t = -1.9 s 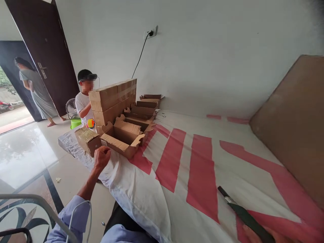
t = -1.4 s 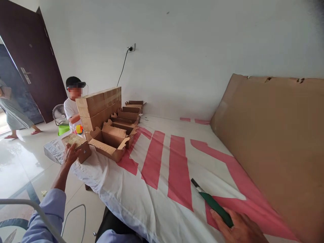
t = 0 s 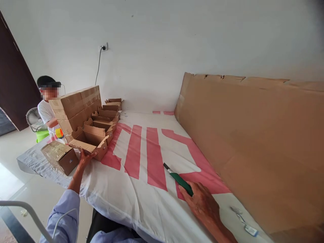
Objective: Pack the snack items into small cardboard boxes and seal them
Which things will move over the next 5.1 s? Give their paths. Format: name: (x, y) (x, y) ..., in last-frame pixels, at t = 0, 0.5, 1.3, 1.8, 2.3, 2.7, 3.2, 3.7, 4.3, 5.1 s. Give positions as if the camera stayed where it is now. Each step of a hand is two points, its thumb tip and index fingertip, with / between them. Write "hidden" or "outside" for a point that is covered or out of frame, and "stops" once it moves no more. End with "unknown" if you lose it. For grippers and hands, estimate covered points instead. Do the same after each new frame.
small cardboard box with clear tape: (60, 157) (60, 157) (63, 158) (72, 168) (115, 179) (134, 183) stops
green utility knife: (179, 180) (179, 180) (180, 181) (178, 181) (179, 181) (179, 181) (193, 196) stops
right hand: (181, 186)/(184, 188) (181, 185)/(183, 188) (182, 187)/(184, 189) (182, 188)/(185, 189) (182, 187)/(185, 188) (181, 186)/(184, 188) (158, 174)/(154, 165) (154, 182)/(154, 168) (154, 184)/(157, 167) (151, 193)/(158, 170)

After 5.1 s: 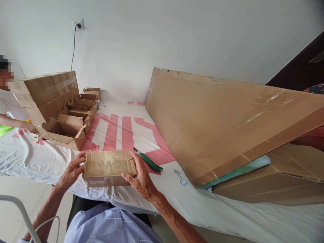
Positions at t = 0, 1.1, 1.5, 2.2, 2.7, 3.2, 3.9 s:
small cardboard box with clear tape: (109, 168) (111, 172) (111, 172) (111, 174) (116, 176) (118, 179) (119, 178)
green utility knife: (148, 161) (145, 148) (106, 172) (103, 166) (107, 170) (111, 169) (115, 169)
left hand: (90, 165)/(94, 162) (89, 177)/(94, 165) (89, 179)/(94, 164) (90, 177)/(96, 164) (97, 186)/(100, 169) (100, 186)/(101, 170) (97, 178)/(102, 167)
right hand: (123, 171)/(129, 152) (150, 154)/(147, 159) (119, 169)/(116, 171) (119, 163)/(115, 163) (123, 168)/(119, 169) (125, 168)/(122, 169) (127, 168)/(124, 169)

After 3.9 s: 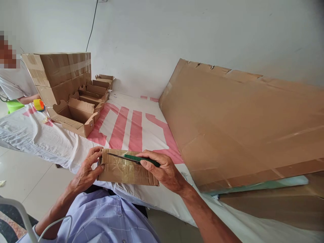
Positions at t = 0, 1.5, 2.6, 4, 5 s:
small cardboard box with clear tape: (128, 168) (138, 167) (127, 161) (131, 162) (130, 161)
green utility knife: (137, 159) (152, 159) (157, 151) (146, 153) (166, 160)
left hand: (105, 165)/(110, 154) (114, 161)/(120, 154) (105, 164)/(111, 150) (108, 166)/(115, 150) (108, 162)/(112, 144)
right hand: (140, 160)/(134, 160) (158, 158)/(155, 164) (161, 151)/(155, 155) (146, 153)/(141, 157) (167, 165)/(165, 161)

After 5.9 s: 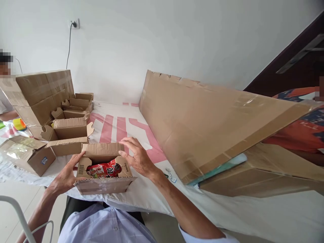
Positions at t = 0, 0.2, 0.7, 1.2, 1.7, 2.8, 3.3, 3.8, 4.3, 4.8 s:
red snack packet: (104, 169) (104, 169) (104, 169) (104, 169) (104, 169) (99, 173) (104, 146) (92, 125) (97, 122) (97, 123)
left hand: (89, 175)/(87, 151) (89, 174)/(87, 151) (89, 174)/(88, 151) (89, 170)/(87, 150) (82, 163)/(85, 149) (92, 182)/(85, 159) (96, 162)/(92, 144) (92, 138)/(93, 135) (94, 137)/(97, 129) (94, 136)/(94, 130)
right hand: (120, 152)/(118, 147) (108, 159)/(106, 159) (107, 201)/(106, 198) (108, 177)/(111, 178) (123, 164)/(124, 169) (118, 161)/(116, 167) (110, 131)/(95, 129) (105, 121)/(102, 118) (104, 127)/(99, 126) (103, 128)/(98, 126)

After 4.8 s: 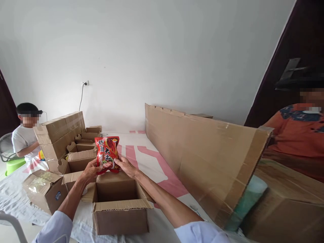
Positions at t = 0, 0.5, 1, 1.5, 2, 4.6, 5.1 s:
open empty cardboard box: (78, 165) (78, 165) (78, 165) (78, 165) (83, 164) (86, 151) (83, 153)
red snack packet: (107, 154) (108, 155) (108, 156) (110, 154) (119, 148) (141, 160) (136, 162)
left hand: (105, 167)/(106, 160) (105, 166)/(104, 160) (105, 167)/(104, 160) (107, 166)/(108, 161) (86, 182)/(88, 170) (92, 164)/(84, 162) (91, 168)/(83, 166)
right hand: (113, 159)/(109, 157) (112, 163)/(110, 159) (113, 163)/(110, 160) (115, 163)/(112, 162) (122, 158)/(120, 156) (142, 169)/(140, 170) (139, 173)/(138, 173)

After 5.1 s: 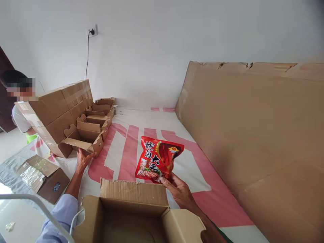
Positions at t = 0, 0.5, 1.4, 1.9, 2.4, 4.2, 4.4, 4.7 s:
green utility knife: (224, 236) (224, 236) (224, 236) (224, 236) (224, 236) (224, 236) (224, 236) (198, 209)
red snack packet: (158, 159) (131, 149) (84, 166) (84, 157) (83, 158) (80, 153) stops
left hand: (95, 153)/(85, 150) (92, 162)/(83, 154) (87, 182)/(77, 171) (93, 166)/(81, 155) (86, 173)/(81, 160) (87, 159)/(74, 150) stops
right hand: (160, 176)/(157, 171) (142, 164)/(140, 158) (94, 167)/(96, 165) (93, 160)/(92, 158) (121, 166)/(121, 162) unknown

